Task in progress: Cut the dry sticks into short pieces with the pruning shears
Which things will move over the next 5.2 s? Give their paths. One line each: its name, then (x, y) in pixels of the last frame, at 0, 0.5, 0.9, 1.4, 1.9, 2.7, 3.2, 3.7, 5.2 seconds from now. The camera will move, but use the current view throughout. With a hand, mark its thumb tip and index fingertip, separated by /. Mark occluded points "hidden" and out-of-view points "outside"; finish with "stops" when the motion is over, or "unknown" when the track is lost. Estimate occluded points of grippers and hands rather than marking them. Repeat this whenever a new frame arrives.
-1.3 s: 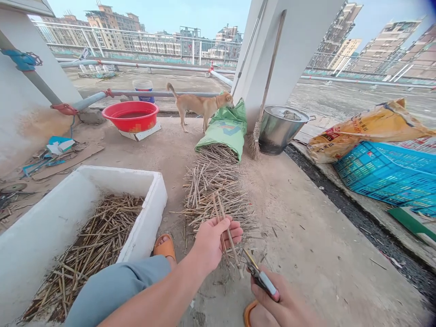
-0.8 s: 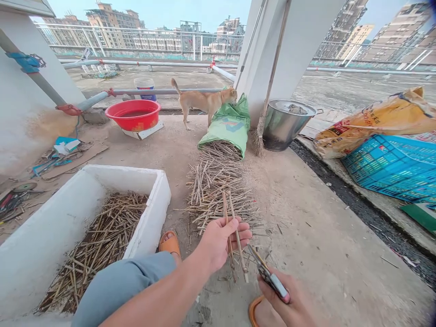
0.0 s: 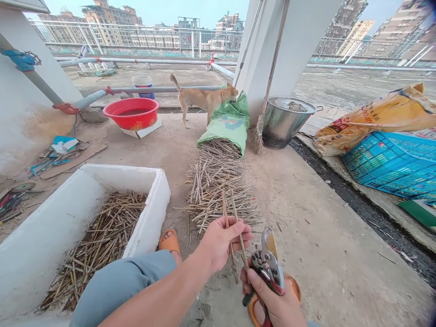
pruning shears with red and black handles: (268, 268) (267, 268) (266, 269) (275, 279) (313, 242) (257, 240) (264, 269) (266, 279) (271, 237)
brown dry stick: (230, 236) (231, 239) (232, 240) (210, 232) (205, 220) (207, 222) (232, 243) (232, 239) (232, 232)
thin pale dry stick: (240, 235) (244, 243) (245, 244) (239, 261) hidden hidden hidden hidden hidden
thin pale dry stick: hidden hidden hidden hidden hidden (240, 225) (235, 236) (235, 229) (241, 227)
left hand: (246, 224)/(242, 224) (250, 228)/(244, 229) (250, 228)/(246, 230) (216, 213)/(214, 217) (205, 207)/(205, 204) (210, 211)/(210, 207) (237, 228)/(240, 227) (235, 222)/(238, 220) (232, 240)/(240, 242)
right hand: (248, 267)/(246, 271) (252, 273)/(248, 277) (250, 268)/(247, 277) (266, 278)/(263, 282) (292, 243)/(291, 241) (252, 242)/(250, 245) (248, 270)/(245, 263) (249, 275)/(244, 273) (263, 239)/(276, 250)

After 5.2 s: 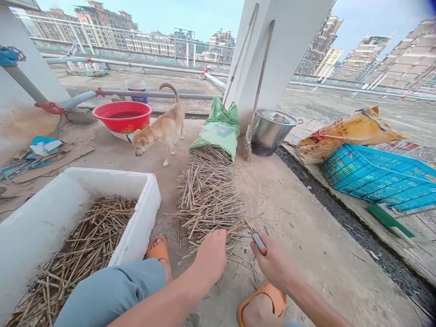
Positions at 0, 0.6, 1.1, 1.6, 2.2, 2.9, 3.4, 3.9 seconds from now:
pruning shears with red and black handles: (257, 240) (222, 274) (222, 262) (245, 268) (249, 266) (252, 263) (253, 253) (254, 255)
brown dry stick: (221, 236) (197, 225) (196, 227) (209, 226) (210, 221) (216, 226) (230, 251) (229, 252)
thin pale dry stick: (230, 231) (205, 225) (203, 227) (217, 226) (219, 223) (225, 230) (236, 236) (236, 238)
left hand: (221, 244)/(229, 246) (196, 215)/(196, 211) (197, 219)/(199, 217) (216, 214)/(217, 214) (221, 213)/(221, 213) (229, 220)/(230, 222) (244, 241)/(243, 249) (247, 247)/(243, 256)
right hand: (250, 242)/(261, 252) (211, 274)/(211, 286) (210, 254)/(212, 274) (236, 274)/(237, 283) unknown

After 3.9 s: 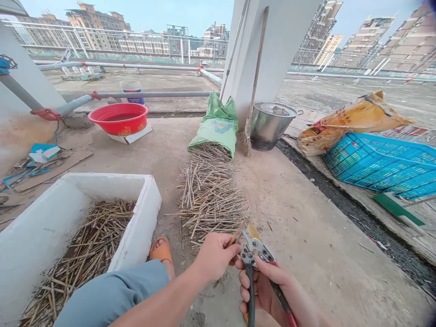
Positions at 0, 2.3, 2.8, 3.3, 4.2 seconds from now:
pruning shears with red and black handles: (254, 254) hidden hidden (246, 250) (272, 265)
brown dry stick: (228, 253) (189, 215) (162, 209) (176, 213) (199, 224)
left hand: (246, 247)/(243, 256) (197, 209)/(197, 207) (163, 199)/(164, 194) (177, 204)/(179, 198) (201, 214)/(203, 211)

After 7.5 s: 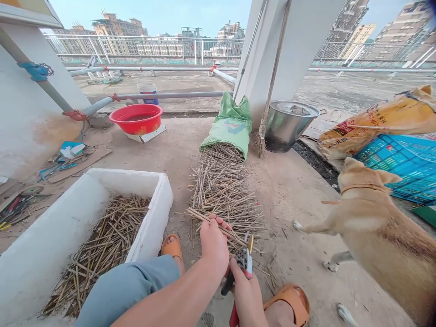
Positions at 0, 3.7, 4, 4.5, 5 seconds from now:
pruning shears with red and black handles: hidden (275, 303) (283, 251) (287, 250) (243, 282)
brown dry stick: (213, 227) (236, 239) (242, 242) (234, 246) (211, 225)
thin pale dry stick: hidden (243, 257) (250, 230) (249, 237) (221, 228)
left hand: (216, 220)/(216, 218) (240, 233)/(246, 233) (244, 243)/(251, 252) (237, 249)/(246, 252) (209, 216)/(210, 213)

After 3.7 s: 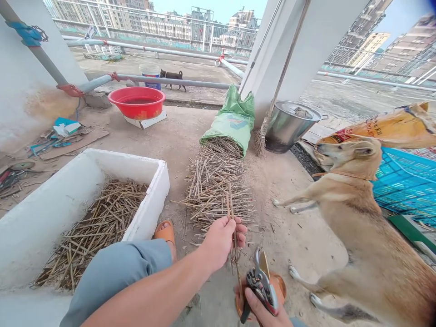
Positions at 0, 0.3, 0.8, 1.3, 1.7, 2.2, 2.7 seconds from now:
pruning shears with red and black handles: (260, 283) (272, 240) (276, 240) (232, 265) (233, 248) (252, 256) (266, 274)
brown dry stick: (230, 227) (236, 230) (228, 233) (208, 213) (206, 213) (221, 220) (229, 226)
thin pale dry stick: (236, 243) (244, 220) (242, 226) (217, 216) (216, 216) (228, 220) (237, 229)
left hand: (235, 221)/(240, 222) (238, 231)/(243, 240) (230, 236)/(238, 240) (207, 204)/(208, 201) (208, 208)/(209, 206) (223, 204)/(224, 203) (241, 215)/(242, 218)
right hand: (249, 280)/(243, 279) (265, 247)/(266, 255) (267, 241)/(280, 256) (221, 265)/(218, 275) (222, 244)/(221, 258) (242, 259)/(244, 268) (253, 276)/(271, 287)

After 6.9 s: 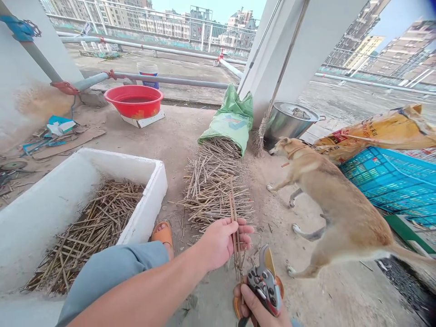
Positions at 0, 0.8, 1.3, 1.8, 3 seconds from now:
pruning shears with red and black handles: (264, 283) (270, 259) (278, 242) hidden (260, 278)
brown dry stick: (234, 234) (233, 237) (235, 235) (204, 210) (229, 228)
thin pale dry stick: (238, 238) (239, 218) (252, 227) (211, 212) (235, 231)
left hand: (239, 223)/(245, 222) (239, 229)/(245, 232) (229, 243)/(240, 246) (210, 204)/(208, 201) (241, 219)/(242, 219)
right hand: (242, 284)/(240, 284) (258, 260)/(255, 265) (269, 243)/(284, 258) unknown

